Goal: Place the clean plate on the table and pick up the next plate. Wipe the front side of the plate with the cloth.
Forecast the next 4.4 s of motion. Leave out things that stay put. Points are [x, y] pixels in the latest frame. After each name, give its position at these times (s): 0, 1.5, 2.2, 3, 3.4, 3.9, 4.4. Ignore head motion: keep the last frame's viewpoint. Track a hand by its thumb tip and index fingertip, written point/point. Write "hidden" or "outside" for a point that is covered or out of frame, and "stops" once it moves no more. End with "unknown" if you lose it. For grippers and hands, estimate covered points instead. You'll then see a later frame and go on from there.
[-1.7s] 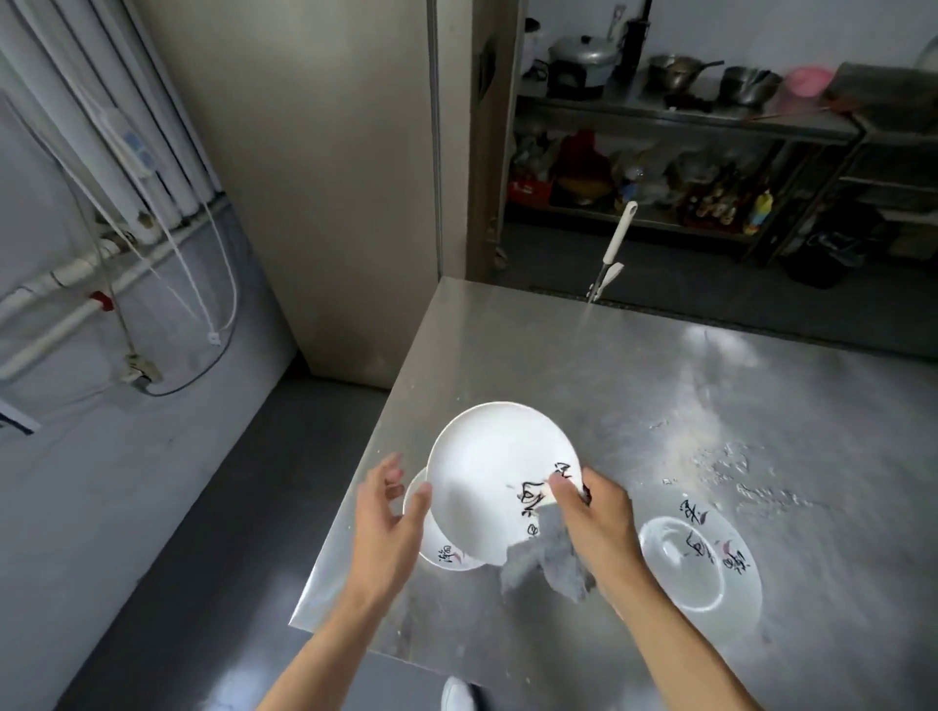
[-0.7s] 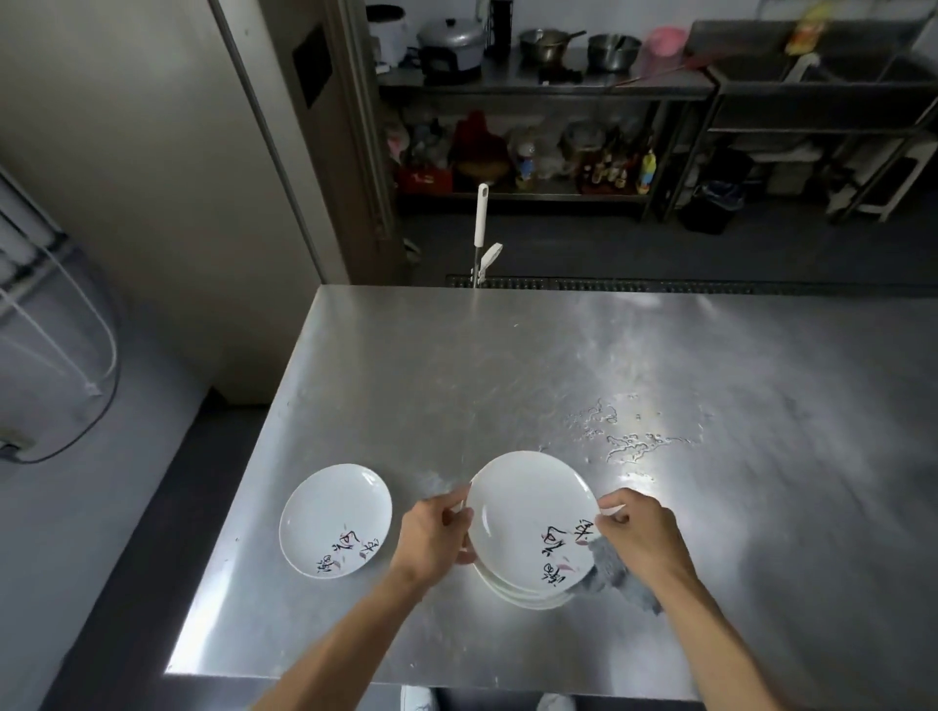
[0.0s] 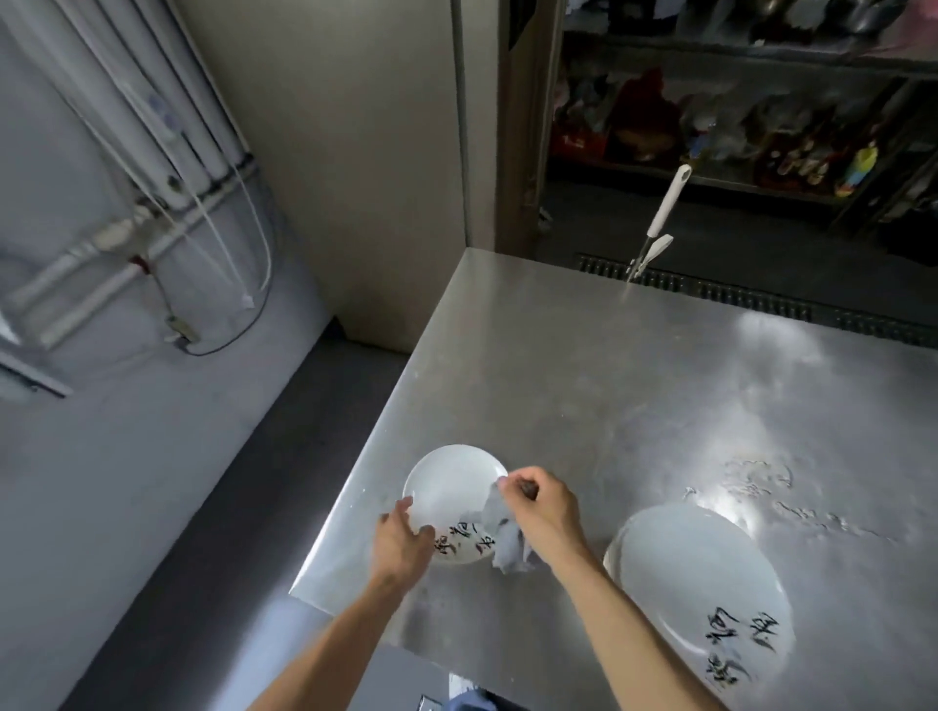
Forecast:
white plate with black calligraphy: [457, 503] [450, 438] [451, 478] [428, 417] [442, 446] [427, 429] [442, 457]
gray cloth: [507, 531] [446, 422] [381, 476] [461, 445] [485, 441] [461, 464] [482, 460]
left hand: [424, 527]/[409, 499] [393, 472]/[407, 407] [367, 522]/[383, 446] [394, 494]/[368, 409] [371, 497]/[391, 433] [386, 501]/[374, 420] [358, 506]/[374, 433]
right hand: [498, 484]/[505, 487] [449, 427]/[452, 383] [388, 481]/[377, 456] [473, 459]/[458, 436] [493, 449]/[484, 424] [473, 474]/[459, 450] [487, 471]/[476, 444]

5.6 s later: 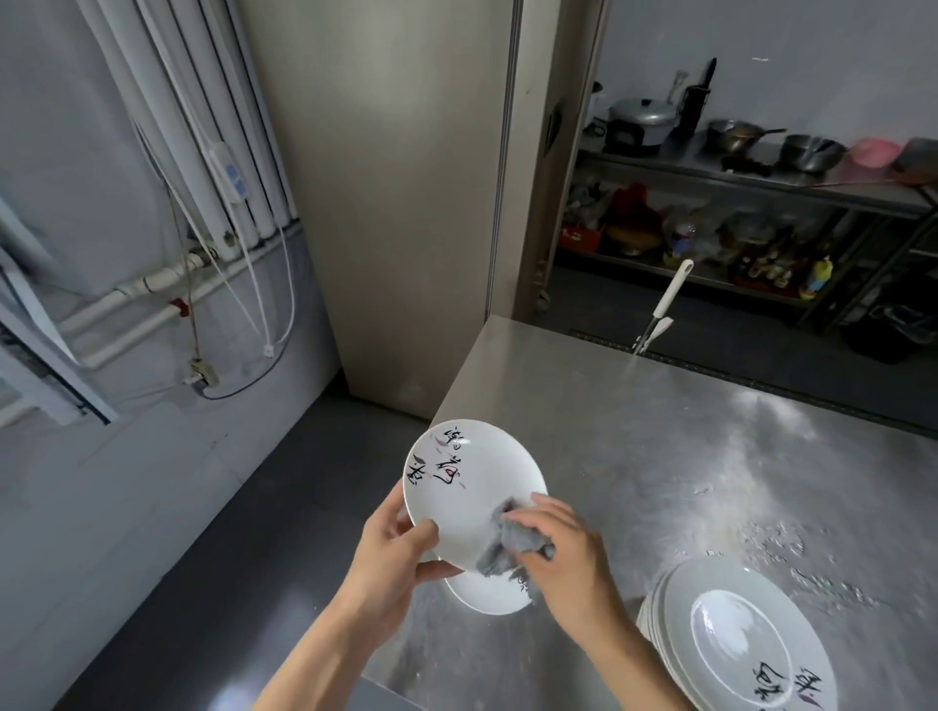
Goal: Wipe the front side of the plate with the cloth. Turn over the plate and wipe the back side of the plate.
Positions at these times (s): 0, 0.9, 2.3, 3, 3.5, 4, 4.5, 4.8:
white plate with black calligraphy: [475, 495] [481, 497] [517, 535] [499, 532] [469, 491] [478, 493] [489, 524] [455, 481]
gray cloth: [510, 541] [508, 546] [604, 479] [515, 503] [518, 529] [546, 511] [556, 500] [532, 521]
left hand: [438, 539]/[452, 475] [447, 533]/[454, 479] [479, 553]/[471, 525] [463, 544]/[454, 512] [441, 522]/[432, 490] [467, 539]/[437, 469] [459, 533]/[463, 503] [428, 506]/[436, 476]
right hand: [516, 546]/[506, 520] [510, 563]/[492, 530] [580, 480]/[596, 480] [521, 498]/[512, 483] [524, 512]/[516, 498] [543, 494]/[545, 482] [556, 498]/[554, 487] [534, 514]/[530, 500]

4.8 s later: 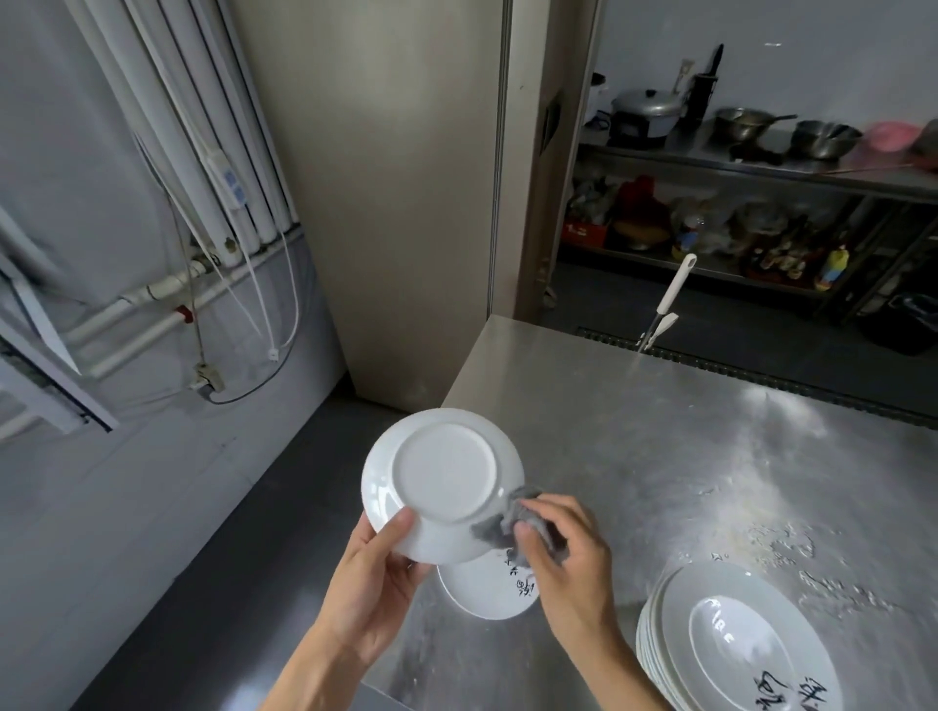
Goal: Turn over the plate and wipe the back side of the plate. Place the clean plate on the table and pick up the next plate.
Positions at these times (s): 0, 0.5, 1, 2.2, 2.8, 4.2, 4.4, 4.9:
white plate with black calligraphy: [443, 487] [474, 518] [457, 497] [451, 508] [446, 491] [657, 587] [725, 641] [727, 659]
gray cloth: [520, 526] [562, 504] [530, 513] [529, 519] [503, 555] [787, 666] outside outside
left hand: [414, 512]/[424, 482] [422, 508]/[441, 479] [435, 510]/[427, 463] [437, 521]/[422, 485] [417, 507]/[417, 473] [590, 580]/[607, 543] [660, 622]/[681, 597] [668, 627]/[688, 580]
right hand: [524, 519]/[518, 505] [546, 484]/[554, 469] [521, 526]/[517, 494] [515, 518]/[516, 498] [487, 559]/[484, 531] [741, 582]/[752, 601] [811, 653]/[812, 633] [821, 657]/[813, 646]

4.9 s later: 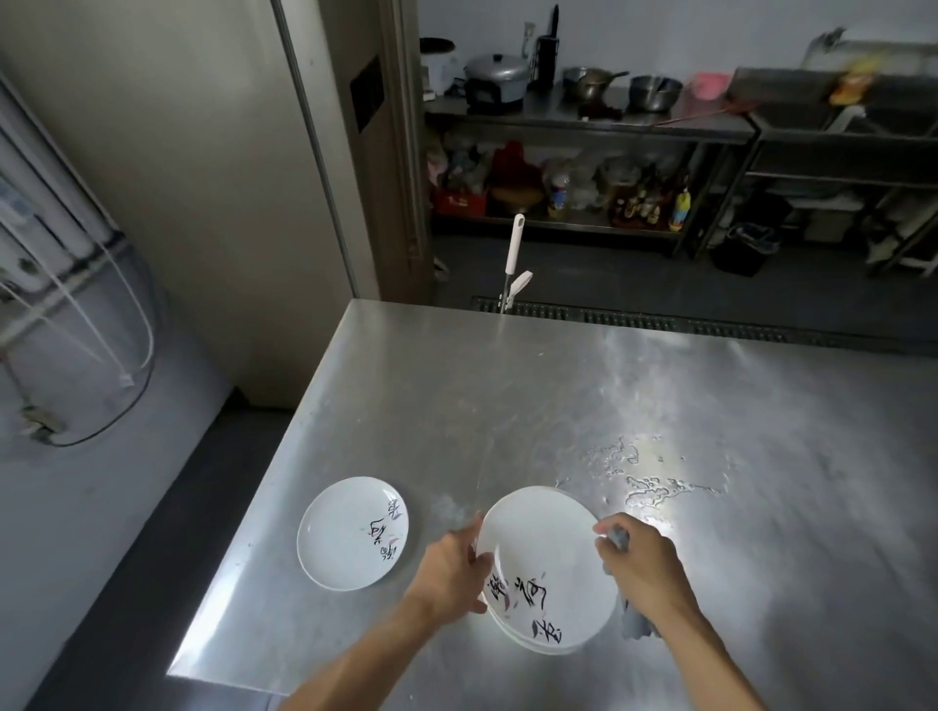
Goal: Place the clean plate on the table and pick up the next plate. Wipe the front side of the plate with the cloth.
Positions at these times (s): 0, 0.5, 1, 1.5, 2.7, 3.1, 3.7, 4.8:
white plate with black calligraphy: [547, 567] [563, 553] stops
white plate with black calligraphy: [353, 532] [352, 531] [352, 531] [342, 524] [286, 535] [300, 546] [282, 521] [274, 542]
gray cloth: [630, 594] [417, 549] [396, 546] [391, 505] [337, 489] [355, 510] [334, 513] [350, 512]
left hand: [481, 555]/[501, 511] [327, 560]/[317, 538] [294, 567]/[316, 543] [288, 556]/[297, 525] [227, 588]/[229, 501] [240, 571]/[272, 534] [224, 561]/[233, 531] [209, 586]/[241, 533]
right hand: [601, 545]/[593, 538] [409, 516]/[408, 502] [387, 548]/[394, 554] [379, 503]/[385, 494] [358, 517]/[327, 482] [373, 531]/[336, 499] [350, 518]/[316, 491] [353, 528]/[332, 506]

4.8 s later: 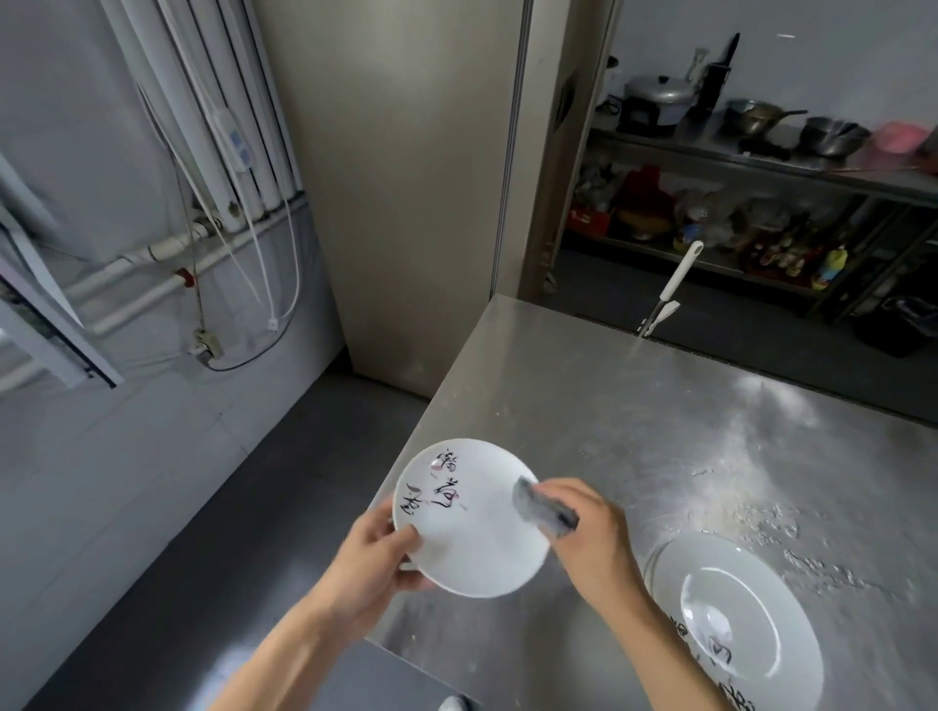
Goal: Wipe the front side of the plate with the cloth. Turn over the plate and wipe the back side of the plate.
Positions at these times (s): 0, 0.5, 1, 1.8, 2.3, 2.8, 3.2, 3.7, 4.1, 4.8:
white plate with black calligraphy: [471, 517] [473, 504] [455, 499] [489, 540] [462, 487] [464, 498] [476, 516] [469, 518] [453, 512] [452, 514]
gray cloth: [542, 509] [532, 508] [507, 557] [551, 513] [511, 541] [478, 551] [557, 531] [520, 477] [498, 502] [519, 467]
left hand: [416, 543]/[443, 499] [435, 554]/[439, 484] [411, 529]/[431, 509] [425, 545]/[440, 515] [433, 539]/[438, 474] [452, 526]/[452, 480] [436, 516]/[441, 486] [438, 524]/[438, 488] [425, 517]/[424, 483] [410, 512]/[414, 476]
right hand: [540, 525]/[528, 498] [521, 527]/[512, 494] [509, 563]/[485, 533] [536, 531]/[530, 490] [501, 542]/[496, 514] [487, 568]/[482, 547] [519, 509]/[520, 506] [523, 482]/[524, 469] [499, 512]/[490, 502] [515, 460]/[511, 442]

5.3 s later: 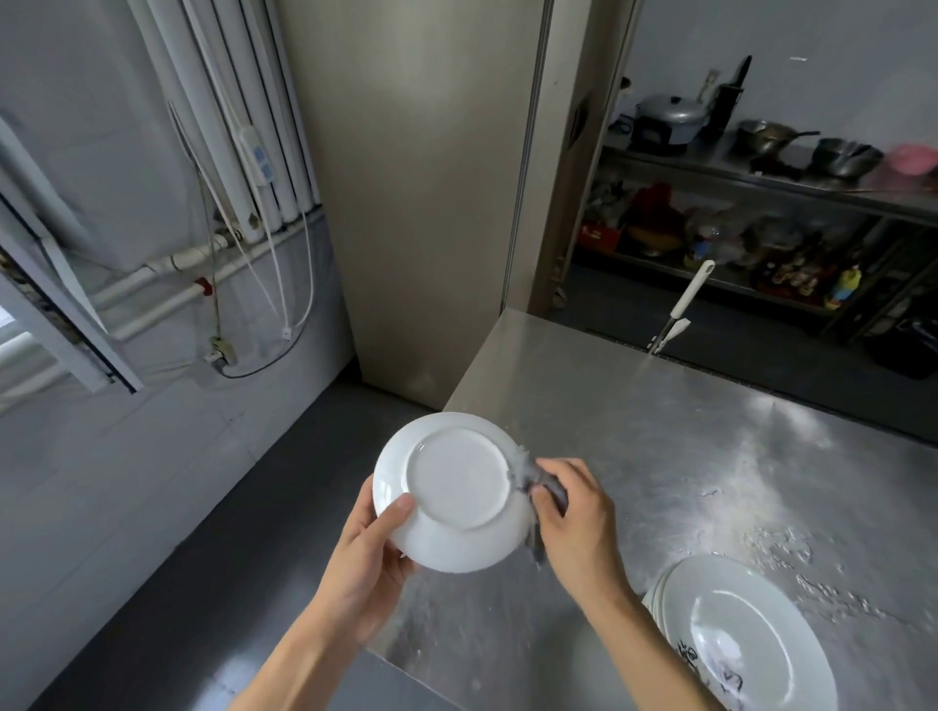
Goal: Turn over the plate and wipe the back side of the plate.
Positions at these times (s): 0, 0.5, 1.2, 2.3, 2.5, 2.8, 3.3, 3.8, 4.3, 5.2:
white plate with black calligraphy: [454, 491] [452, 495] [446, 479] [496, 567] [467, 505] [458, 483] [477, 567] [454, 497] [474, 533] [483, 505]
gray cloth: [535, 485] [541, 494] [505, 524] [566, 506] [544, 542] [531, 535] [544, 511] [516, 525] [554, 520] [533, 505]
left hand: [413, 498]/[415, 466] [415, 513]/[436, 482] [408, 486]/[407, 461] [453, 524]/[471, 503] [423, 492]/[436, 468] [413, 483]/[425, 463] [436, 543]/[456, 525] [424, 501]/[434, 485] [430, 498]/[465, 499] [450, 474]/[464, 478]
right hand: [540, 489]/[531, 468] [527, 480]/[533, 459] [496, 513]/[498, 486] [552, 489]/[545, 472] [528, 519]/[525, 500] [516, 509]/[515, 489] [534, 515]/[530, 498] [513, 521]/[506, 491] [543, 500]/[535, 488] [523, 504]/[515, 498]

